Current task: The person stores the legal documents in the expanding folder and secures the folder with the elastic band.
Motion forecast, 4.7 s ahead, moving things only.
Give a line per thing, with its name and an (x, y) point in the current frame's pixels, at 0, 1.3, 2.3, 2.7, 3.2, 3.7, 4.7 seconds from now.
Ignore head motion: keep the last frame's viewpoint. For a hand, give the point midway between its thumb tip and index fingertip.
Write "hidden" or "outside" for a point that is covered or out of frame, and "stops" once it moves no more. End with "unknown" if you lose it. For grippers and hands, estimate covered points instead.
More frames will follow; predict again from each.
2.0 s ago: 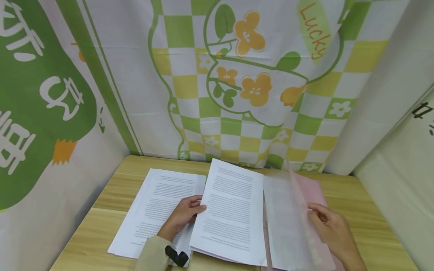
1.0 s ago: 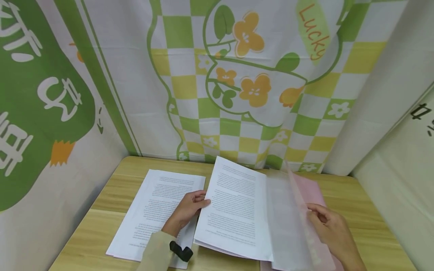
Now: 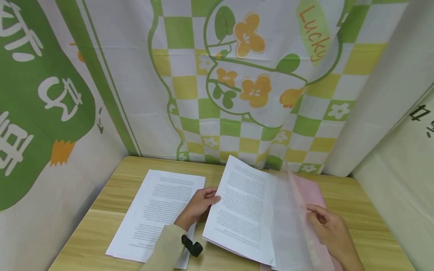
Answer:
printed white document: (245, 211) (249, 211) (258, 217) (257, 217) (256, 216) (261, 216) (257, 216)
left hand: (224, 193) (229, 192) (237, 203) (235, 202) (231, 201) (237, 202) (232, 204)

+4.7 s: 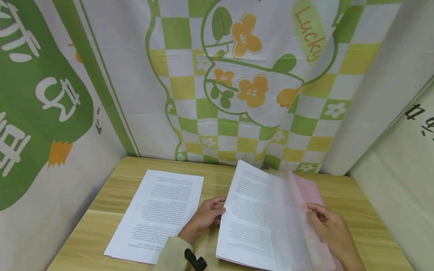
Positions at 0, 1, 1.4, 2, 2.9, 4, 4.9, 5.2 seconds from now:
printed white document: (255, 215) (267, 216) (273, 217) (282, 219) (287, 220) stops
left hand: (230, 203) (242, 203) (249, 205) (260, 208) (264, 210) (270, 212) (270, 214) (261, 210)

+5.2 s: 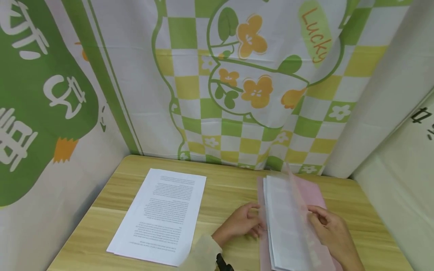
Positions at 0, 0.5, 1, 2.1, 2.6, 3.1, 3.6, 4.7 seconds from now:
printed white document: (161, 213) (161, 213) (161, 213) (161, 213) (159, 213) (165, 214) (166, 213) (172, 203)
left hand: (264, 211) (233, 202) (181, 199) (155, 206) (153, 205) (151, 205) (145, 199) (151, 192)

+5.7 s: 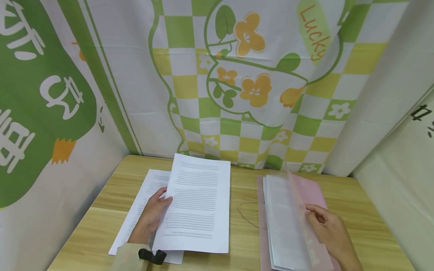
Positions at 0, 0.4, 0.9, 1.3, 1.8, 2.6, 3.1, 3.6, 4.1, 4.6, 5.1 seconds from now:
printed white document: (196, 202) (210, 208) (225, 213) (231, 215) (237, 215) (241, 212) (248, 210) (252, 210) (260, 212) (268, 213) (270, 215)
left hand: (177, 191) (192, 193) (205, 196) (212, 197) (220, 195) (224, 191) (227, 190) (231, 189) (238, 193) (245, 195) (246, 196)

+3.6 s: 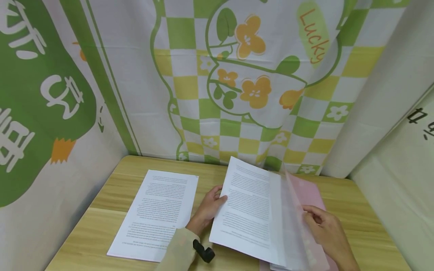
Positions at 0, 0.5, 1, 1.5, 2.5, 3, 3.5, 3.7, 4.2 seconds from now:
printed white document: (252, 211) (259, 213) (267, 214) (269, 216) (277, 219) (283, 219) (286, 220) (287, 220) (289, 220)
left hand: (230, 190) (237, 194) (244, 196) (245, 197) (253, 202) (259, 205) (263, 205) stops

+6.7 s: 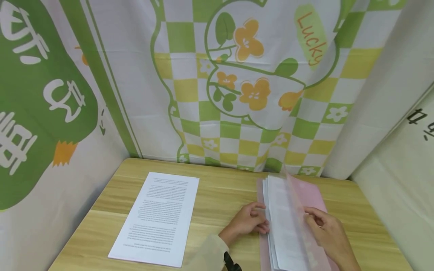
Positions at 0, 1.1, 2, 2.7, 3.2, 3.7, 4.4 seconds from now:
printed white document: (158, 216) (158, 216) (158, 216) (158, 216) (160, 216) (162, 215) (167, 216)
left hand: (268, 212) (207, 198) (150, 208) (147, 214) stops

